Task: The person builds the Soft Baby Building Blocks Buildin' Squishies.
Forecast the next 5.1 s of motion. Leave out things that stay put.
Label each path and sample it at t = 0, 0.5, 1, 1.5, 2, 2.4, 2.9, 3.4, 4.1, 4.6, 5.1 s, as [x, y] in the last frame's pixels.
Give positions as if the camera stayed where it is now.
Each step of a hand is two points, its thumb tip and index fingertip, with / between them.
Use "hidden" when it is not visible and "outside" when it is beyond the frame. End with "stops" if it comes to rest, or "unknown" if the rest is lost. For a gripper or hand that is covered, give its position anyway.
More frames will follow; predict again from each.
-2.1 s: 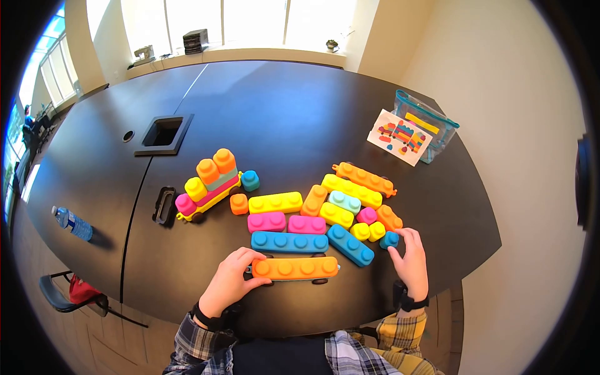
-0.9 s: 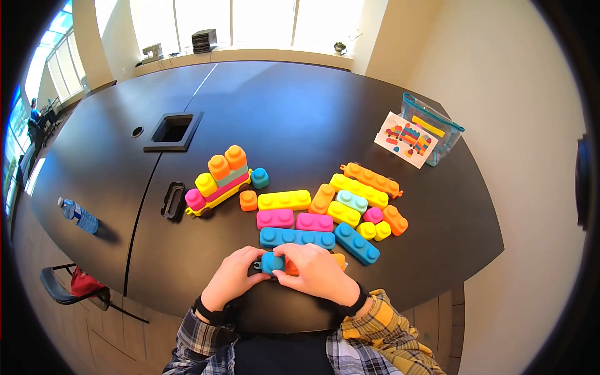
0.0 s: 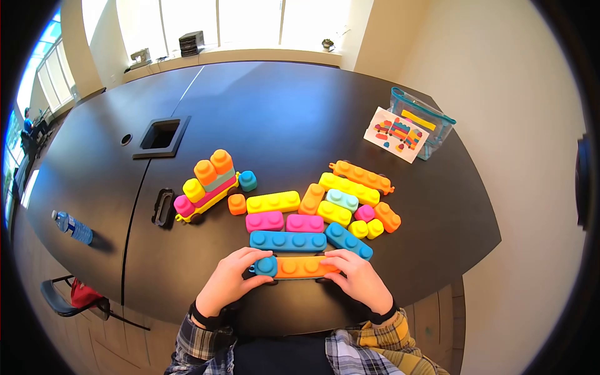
yellow three-stud block: [273, 202] [273, 202] [273, 202] [274, 202] [280, 197] [307, 246] [304, 264] [304, 264] [306, 259] stops
pink two-stud block: [264, 221] [264, 221] [264, 221] [264, 221] [264, 221] [264, 221] [264, 221] [264, 221] [264, 221] [265, 221] [264, 247]
left hand: [270, 278]/[269, 251] [270, 278]/[267, 253] [269, 277]/[266, 252] [252, 210]/[251, 198] [258, 204]/[256, 192] [285, 253]/[288, 230] [264, 272]/[262, 255] [264, 272]/[260, 255] [263, 265]/[260, 249] [258, 225]/[255, 212] [253, 254]/[250, 232]
right hand: [326, 275]/[324, 259] [323, 274]/[320, 260] [322, 274]/[320, 260] [321, 273]/[319, 259] [321, 266]/[326, 235] [319, 261]/[322, 227] [316, 277]/[312, 249] [312, 275]/[309, 250] [326, 262]/[327, 243] stops

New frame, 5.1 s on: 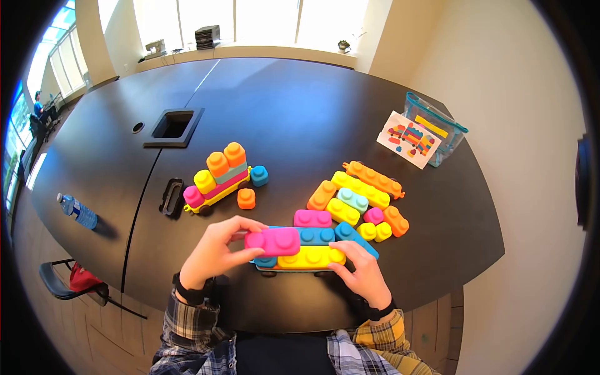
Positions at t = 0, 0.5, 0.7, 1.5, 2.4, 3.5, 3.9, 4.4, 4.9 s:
yellow three-stud block: [311, 256] [318, 256] [318, 256] [318, 258] [308, 268] [302, 267] stops
pink two-stud block: [273, 242] [277, 254] [276, 254] stops
pink two-stud block: [312, 218] [312, 218] [312, 218] [312, 218] [325, 254] stops
blue four-stud block: [309, 235] [309, 235] [309, 235] [309, 235] [309, 235] [309, 235] [309, 235] [297, 236] [298, 228]
left hand: [261, 248]/[260, 226] [271, 260]/[267, 240] [271, 262]/[267, 239] [276, 262]/[268, 238] [276, 261]/[266, 239] [274, 262]/[265, 239] stops
right hand: [329, 263]/[332, 243] [329, 263]/[332, 243] [329, 263]/[332, 243] [323, 223]/[327, 213] [328, 256]/[326, 237] [330, 258]/[332, 235] [348, 234]/[344, 225] [327, 234]/[318, 225] [328, 227]/[331, 215]

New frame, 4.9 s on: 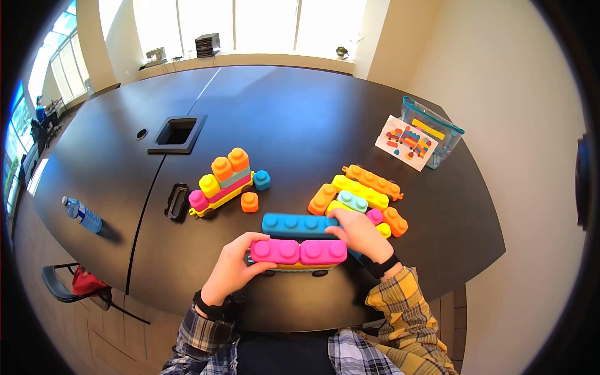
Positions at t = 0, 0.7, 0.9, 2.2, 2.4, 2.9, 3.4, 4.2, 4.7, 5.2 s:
teal wagon with long orange block: [296, 270] [298, 257] [297, 256] [295, 258] [296, 258] [297, 257] [295, 258] [293, 258] [297, 256] [299, 255]
yellow three-stud block: [302, 266] [303, 252] [303, 251] [301, 253] [302, 253] [302, 252] [300, 253] [299, 252] [303, 251] [303, 250]
small orange block: [249, 202] [249, 202] [249, 202] [249, 202] [249, 202] [253, 204] [262, 221] [265, 226] stops
small blue block: [262, 180] [262, 180] [262, 180] [262, 180] [262, 180] [262, 180] [262, 180] [262, 180] [268, 182] [298, 217]
left hand: [274, 261]/[267, 236] [276, 251]/[258, 204] [275, 252]/[264, 208] [270, 246]/[268, 217] [247, 212]/[251, 194] [250, 210]/[251, 193] [261, 238]/[267, 201] [263, 232]/[268, 202] [264, 185]/[264, 172] [293, 226]/[303, 206]
right hand: [329, 227]/[331, 216] [341, 227]/[342, 212] [337, 231]/[338, 214] [333, 240]/[338, 220] stops

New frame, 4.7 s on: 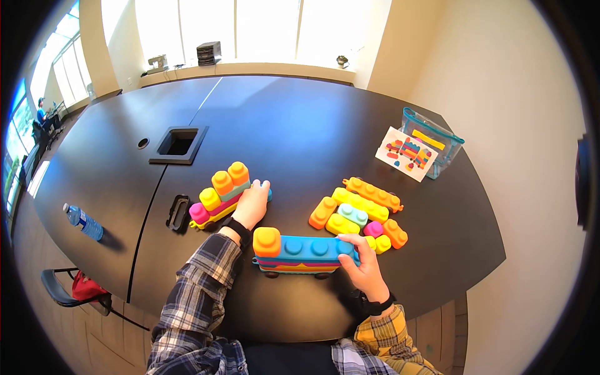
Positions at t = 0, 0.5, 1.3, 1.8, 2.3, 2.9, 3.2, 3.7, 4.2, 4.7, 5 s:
teal wagon with long orange block: [297, 271] [299, 270] [296, 261] [300, 182] [297, 189] stops
yellow three-stud block: [304, 266] [304, 266] [305, 254] [307, 174] [305, 181] stops
pink two-stud block: [279, 262] [281, 261] [274, 244] [283, 163] [283, 171] stops
pink two-stud block: [322, 263] [322, 264] [326, 250] [319, 167] [319, 174] stops
blue four-stud block: [305, 248] [306, 249] [308, 229] [304, 150] [303, 158] stops
small orange block: [267, 242] [269, 242] [265, 213] [274, 136] [275, 145] stops
small blue block: [269, 194] [298, 230] stops
yellow wagon with stepped blocks: [221, 197] [221, 197] [221, 197] [221, 197] [221, 197] [233, 192] [236, 189] [228, 199] stops
orange wagon base: [373, 193] [373, 193] [373, 193] [373, 193] [373, 193] [373, 193] [373, 193] [372, 188] [326, 222] [292, 273] [302, 272]
left hand: [265, 198]/[265, 185] [293, 238]/[304, 219] [262, 249]/[269, 227] [275, 171]/[267, 158] [260, 173]/[251, 154] [236, 189]/[233, 168] [242, 190]/[234, 163] [265, 256]/[264, 241] [256, 258]/[252, 235] [277, 286]/[280, 254] [275, 282]/[280, 258]
right hand: [335, 255]/[339, 234] [336, 255]/[341, 234] [330, 258]/[330, 233] [320, 182]/[322, 160] [322, 189]/[321, 168] [321, 190]/[321, 169] [349, 178]/[351, 155] [381, 202]/[381, 189] [341, 245]/[340, 214] [304, 280]/[298, 260] [321, 277]/[318, 255]

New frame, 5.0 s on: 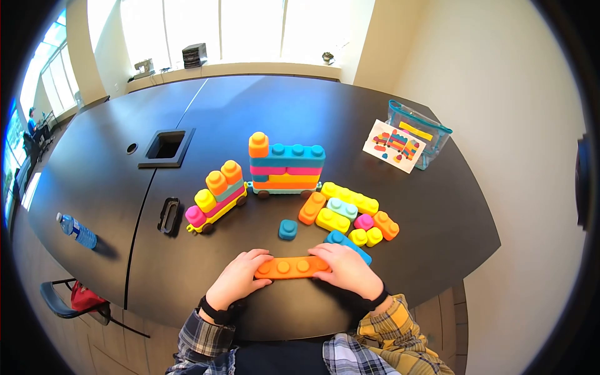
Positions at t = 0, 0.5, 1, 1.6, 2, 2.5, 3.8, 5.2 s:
blue three-stud block: [349, 245] [349, 245] [346, 248] [286, 263] stops
small yellow block: [358, 237] [358, 237] [358, 237] [358, 237] [358, 237] [358, 237] [325, 262] [326, 264]
left hand: [269, 280]/[272, 255] [270, 280]/[272, 257] [272, 281]/[274, 256] [268, 274]/[267, 240] [269, 273]/[267, 254] [267, 276]/[265, 256] [271, 277]/[268, 256] [275, 278]/[270, 254]
right hand: [314, 272]/[310, 251] [325, 270]/[323, 255] [354, 265]/[364, 250] [307, 273]/[306, 251] [300, 276]/[298, 255] [316, 274]/[315, 253] [329, 265]/[331, 251] [327, 220]/[328, 209]

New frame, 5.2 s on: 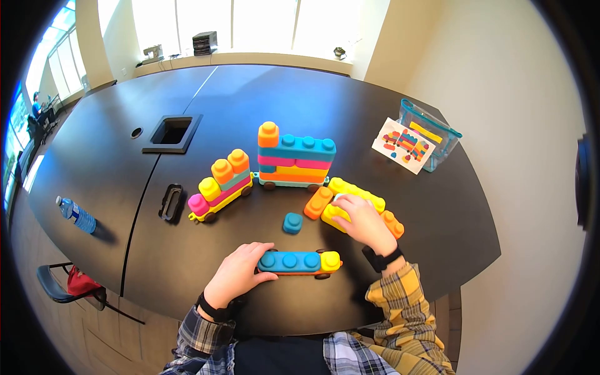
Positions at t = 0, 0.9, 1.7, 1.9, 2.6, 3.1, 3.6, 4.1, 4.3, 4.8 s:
orange wagon base: [300, 273] [297, 274] [284, 273] [286, 271] [300, 272] stops
blue three-stud block: [290, 262] [291, 264] [309, 264] [309, 265] [310, 260] [311, 260] [304, 268] stops
orange two-stud block: [318, 202] [296, 243] [281, 259] stops
orange two-stud block: [394, 223] [394, 223] [394, 223] [394, 223] [392, 223] [397, 208] [326, 253] stops
right hand: [333, 216]/[335, 205] [308, 242]/[315, 229] [287, 265]/[285, 247] [286, 264]/[285, 245] [391, 226]/[399, 211] [393, 222]/[403, 203] [337, 263]/[328, 241] [337, 265]/[327, 244] [335, 266]/[325, 246] [326, 265]/[323, 248]

